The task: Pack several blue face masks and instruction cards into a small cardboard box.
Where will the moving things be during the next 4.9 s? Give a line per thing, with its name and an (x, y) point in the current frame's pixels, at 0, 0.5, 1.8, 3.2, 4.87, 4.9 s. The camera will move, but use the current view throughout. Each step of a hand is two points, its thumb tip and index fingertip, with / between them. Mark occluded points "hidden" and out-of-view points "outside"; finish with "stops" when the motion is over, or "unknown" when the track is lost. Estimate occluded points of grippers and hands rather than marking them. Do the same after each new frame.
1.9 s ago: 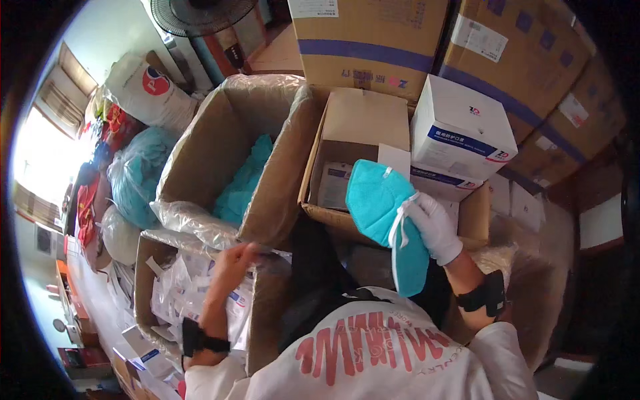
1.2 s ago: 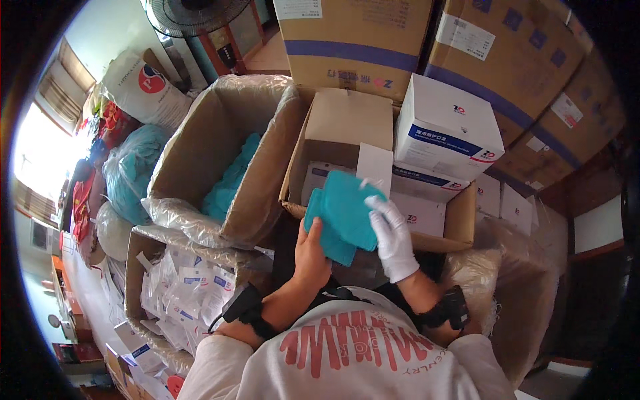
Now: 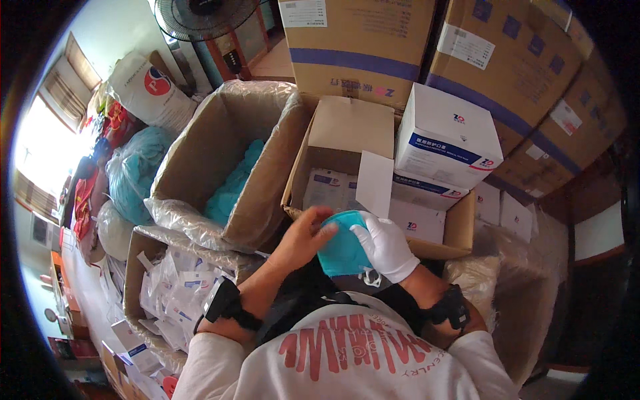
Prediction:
stack of teal face masks: (344, 245) (313, 245) (256, 301) (292, 171) (277, 237) (278, 237)
white elastic mask straps: (370, 277) (342, 267) (341, 303) (318, 224) (345, 249) (348, 257)
left hand: (335, 226)/(333, 213) (330, 186)/(326, 196) (302, 309)/(288, 294) (277, 97)/(288, 116) (338, 262)/(332, 254) (340, 267)/(332, 259)
right hand: (355, 229)/(357, 215) (353, 245)/(345, 240) (396, 317)/(386, 313) (330, 248)/(324, 264) (349, 273)/(351, 274) (350, 280)/(352, 280)

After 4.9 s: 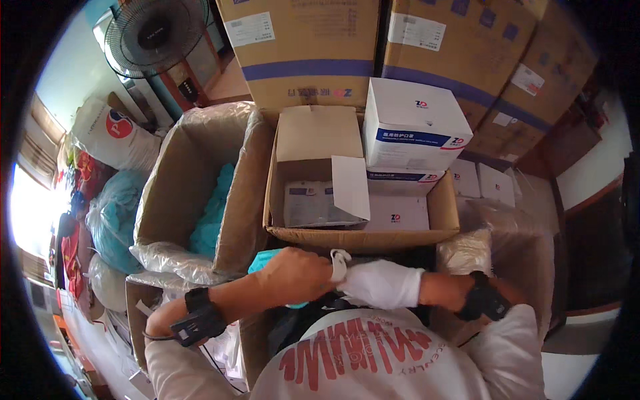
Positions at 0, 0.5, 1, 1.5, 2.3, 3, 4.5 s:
stack of teal face masks: (266, 262) (253, 260) (277, 283) (290, 282) (277, 259) (285, 261) (286, 210)
white elastic mask straps: (339, 265) (329, 277) (310, 269) (318, 261) (300, 276) (319, 270) (321, 204)
left hand: (333, 277)/(324, 271) (306, 283)/(309, 276) (311, 251)/(298, 232) (311, 218)/(315, 233) (274, 187)/(295, 179) (285, 196)/(288, 221) (261, 156)/(267, 174)
right hand: (347, 287)/(348, 286) (406, 313)/(396, 313) (378, 256)/(375, 264) (347, 240)/(347, 209) (304, 260)/(296, 219) (317, 254)/(313, 266) (316, 217)/(315, 210)

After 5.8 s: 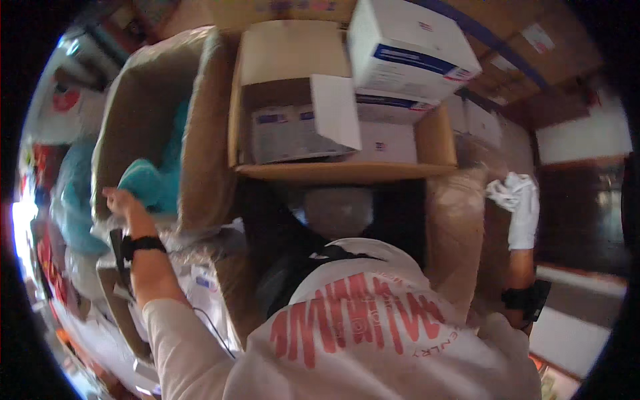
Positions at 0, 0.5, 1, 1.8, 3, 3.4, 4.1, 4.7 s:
white elastic mask straps: (503, 191) (505, 236) hidden hidden hidden hidden hidden hidden
left hand: (108, 187)/(116, 191) (131, 156)/(135, 152) (170, 147)/(175, 147) (247, 151)/(251, 153) (312, 118)/(325, 114) (317, 149)/(327, 154) (259, 150)/(253, 136) (265, 152)/(257, 141)
right hand: (525, 185)/(516, 179) (522, 219)/(523, 222) (509, 198)/(501, 200) (413, 104)/(414, 95) (448, 149)/(439, 151) (521, 237)/(520, 241) (274, 148)/(282, 134) (314, 120)/(323, 114)

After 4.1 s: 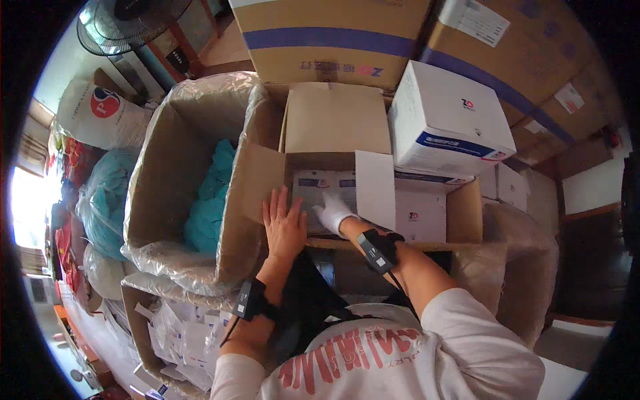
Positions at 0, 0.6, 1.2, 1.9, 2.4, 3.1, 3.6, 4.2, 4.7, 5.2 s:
stack of white mask pouches: (347, 195) (352, 195) (352, 188) (370, 212) (354, 223) (357, 306) (371, 325) (356, 309) (314, 245) (318, 270)
stack of teal face masks: hidden hidden hidden hidden hidden hidden hidden hidden (296, 224) (325, 246)
left hand: (303, 215)/(298, 200) (307, 217)/(301, 205) (311, 213)/(305, 204) (352, 194)/(351, 181) (317, 207)/(315, 185) (378, 276)/(378, 267) (373, 272)/(376, 274) (355, 254)/(351, 252) (281, 214)/(287, 215) (320, 221)/(314, 225)
right hand: (316, 209)/(324, 194) (357, 186)/(366, 179) (357, 170)/(361, 168) (399, 198)/(389, 187) (401, 243)/(387, 244) (387, 277)/(386, 271) (384, 290)/(392, 286) (381, 271)/(385, 265) (360, 376)/(351, 375) (326, 310)/(322, 308)

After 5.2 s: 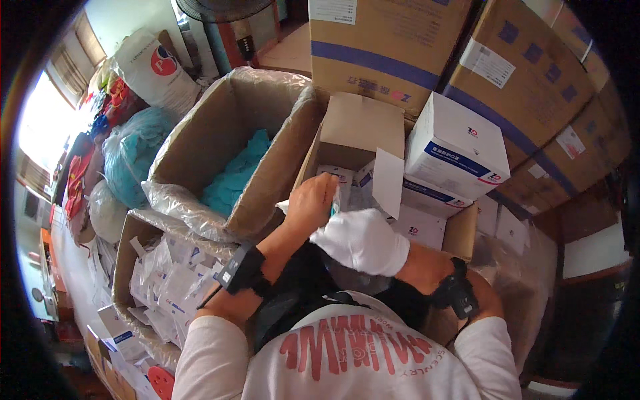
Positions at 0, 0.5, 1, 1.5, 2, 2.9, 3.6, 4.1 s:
stack of white mask pouches: (325, 212) (311, 218) (324, 223) (326, 243) (314, 258) (222, 240) (202, 290) (202, 290)
stack of teal face masks: (332, 210) (332, 203) (334, 210) (334, 206) (337, 217) (409, 152) (394, 171) (365, 214)
left hand: (333, 187)/(328, 190) (303, 161)/(300, 170) (310, 184)/(309, 185) (313, 189)/(313, 190) (305, 200)/(307, 200) (171, 224)/(183, 227) (188, 262)/(184, 259) (349, 209)/(338, 184)
right hand: (323, 244)/(320, 240) (357, 260)/(363, 244) (343, 221)/(348, 207) (346, 211)/(342, 206) (341, 236)/(335, 231) (442, 162)/(422, 151) (419, 179)/(411, 168) (374, 226)/(377, 203)

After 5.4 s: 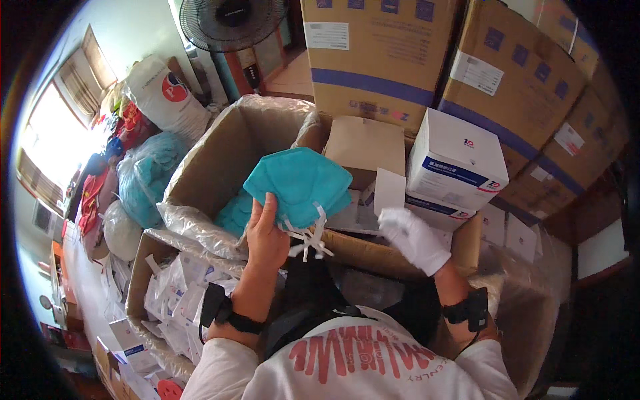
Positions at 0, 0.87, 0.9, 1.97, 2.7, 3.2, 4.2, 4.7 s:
stack of teal face masks: (298, 185) (350, 217) (313, 214) (328, 275) (269, 257) (234, 257) (314, 189) (331, 195)
left hand: (267, 197)/(272, 180) (344, 221)/(350, 201) (360, 229)/(375, 213) (366, 237)/(376, 225) (329, 303)/(311, 291) (274, 236)/(265, 232) (302, 116)/(310, 135) (315, 118)/(325, 137)
right hand: (386, 230)/(383, 222) (349, 237)/(343, 236) (348, 240)/(342, 237) (365, 245)/(363, 242) (395, 319)/(387, 317) (453, 291)/(447, 298) (361, 258)/(348, 271) (335, 237)/(314, 248)

